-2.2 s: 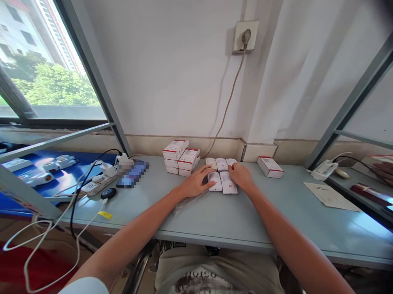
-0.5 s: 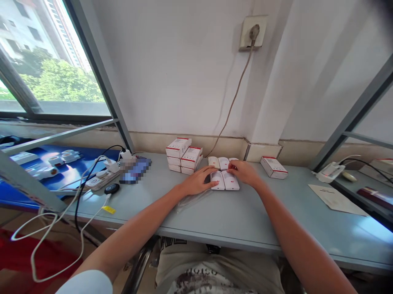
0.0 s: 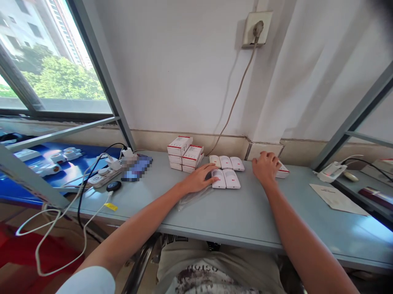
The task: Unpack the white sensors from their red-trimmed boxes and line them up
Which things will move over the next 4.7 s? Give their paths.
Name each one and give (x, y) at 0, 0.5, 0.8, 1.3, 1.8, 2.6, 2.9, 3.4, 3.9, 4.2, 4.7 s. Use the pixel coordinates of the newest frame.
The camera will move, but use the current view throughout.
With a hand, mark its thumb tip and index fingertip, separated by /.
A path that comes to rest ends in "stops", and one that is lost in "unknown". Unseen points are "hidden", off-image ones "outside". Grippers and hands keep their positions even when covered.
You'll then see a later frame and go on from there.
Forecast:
white box with red trim: (279, 169) (272, 164) (268, 150) (224, 153) (214, 158) (212, 160) (212, 159) (209, 158) (212, 161) stops
left hand: (218, 179)/(220, 168) (215, 171)/(218, 165) (215, 171)/(218, 165) (218, 175)/(214, 157) (207, 161)/(204, 156) (203, 155)/(202, 154) (202, 154)/(201, 153) (200, 152)/(199, 153) (204, 154)/(203, 155) (206, 155)/(205, 155) (204, 155)/(204, 152)
right hand: (256, 159)/(261, 155) (266, 166)/(276, 162) (258, 156)/(274, 150) (222, 158)/(235, 145) (228, 151)/(225, 151) (233, 151)/(235, 154) (229, 151)/(224, 156) (224, 158)/(221, 155) (224, 158)/(222, 159) (236, 149)/(235, 155) (234, 149)/(238, 151)

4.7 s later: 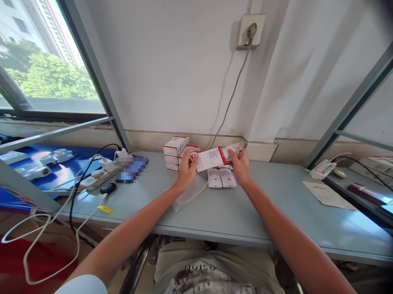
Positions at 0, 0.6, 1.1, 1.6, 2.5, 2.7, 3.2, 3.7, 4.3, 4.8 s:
white box with red trim: (209, 159) (219, 155) (193, 144) (190, 147) stops
white sensor: (231, 152) (240, 151) (239, 151) (238, 152) (211, 164) (210, 163) (208, 162) (205, 159) (207, 161) (224, 152)
clear plastic sleeve: (233, 151) (242, 151) (242, 151) (240, 152) (213, 163) (212, 162) (210, 162) (209, 159) (209, 161) (209, 158)
left hand: (200, 155)/(200, 152) (207, 169)/(206, 153) (198, 156)/(187, 146) (195, 154)/(185, 144) (213, 173)/(211, 155) (212, 172)/(211, 156) (208, 169)/(210, 156) (207, 167)/(207, 153) (209, 170)/(209, 155) (206, 165)/(209, 150)
right hand: (229, 149)/(233, 151) (241, 147)/(244, 152) (249, 148)/(252, 155) (247, 148)/(251, 154) (222, 153)/(226, 158) (222, 155)/(229, 155) (221, 156)/(218, 158) (226, 153)/(225, 160) (219, 160)/(220, 166) (238, 145)/(240, 157)

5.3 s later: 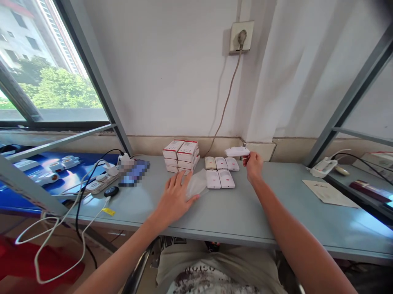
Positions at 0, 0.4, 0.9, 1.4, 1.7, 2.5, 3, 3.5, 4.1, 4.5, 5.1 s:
white sensor: (231, 153) (236, 152) (236, 153) (236, 153) (234, 149) (246, 161) (244, 180) (242, 181) stops
clear plastic sleeve: (195, 184) (196, 186) (194, 187) (192, 191) (191, 191) (189, 198) stops
left hand: (198, 193)/(194, 173) (190, 192)/(199, 178) (189, 193)/(199, 178) (200, 201)/(205, 183) (201, 203)/(206, 187) (213, 174)/(217, 171) (211, 180)/(214, 169) (213, 182)/(213, 166) (211, 178)/(214, 167) (213, 175)/(214, 165) (214, 175)/(216, 169)

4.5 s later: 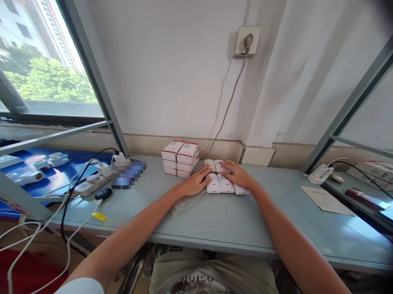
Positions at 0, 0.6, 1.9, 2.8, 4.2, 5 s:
left hand: (213, 179)/(214, 168) (215, 179)/(216, 172) (216, 194)/(217, 173) (216, 195)/(217, 172) (199, 183)/(205, 184) (201, 200)/(204, 190)
right hand: (220, 173)/(219, 163) (222, 173)/(220, 165) (225, 170)/(222, 165) (226, 167)/(222, 166) (249, 160)/(246, 161) (249, 160)/(246, 162)

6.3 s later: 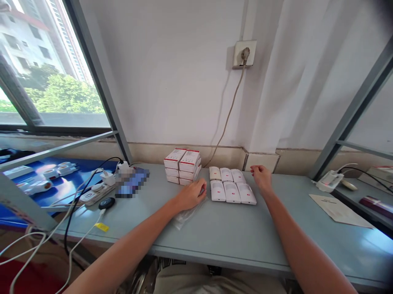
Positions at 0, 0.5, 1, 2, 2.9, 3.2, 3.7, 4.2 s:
left hand: (204, 192)/(204, 191) (207, 196)/(201, 199) (207, 196)/(202, 199) (206, 192)/(202, 196) (200, 188)/(194, 195) (199, 193)/(194, 197) (201, 193)/(197, 194) (201, 193)/(197, 192)
right hand: (253, 167)/(250, 169) (252, 168)/(249, 169) (250, 168)/(248, 170) (251, 168)/(248, 170) (253, 172)/(252, 175) (249, 175)/(250, 179) unknown

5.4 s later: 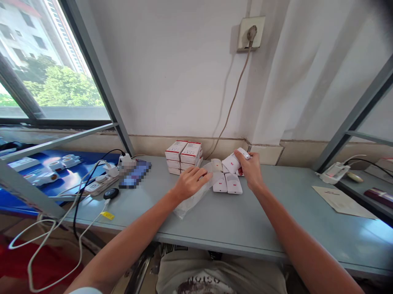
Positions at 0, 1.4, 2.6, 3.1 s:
white sensor: (235, 161) (221, 165) stops
clear plastic sleeve: (201, 177) (201, 177) (205, 175) (210, 170)
left hand: (205, 176)/(211, 177) (209, 172)/(208, 172) (209, 172)/(213, 170) (213, 177)/(218, 164)
right hand: (235, 150)/(244, 154) (222, 159)/(228, 160) (222, 158)/(227, 164) (223, 157)/(227, 165)

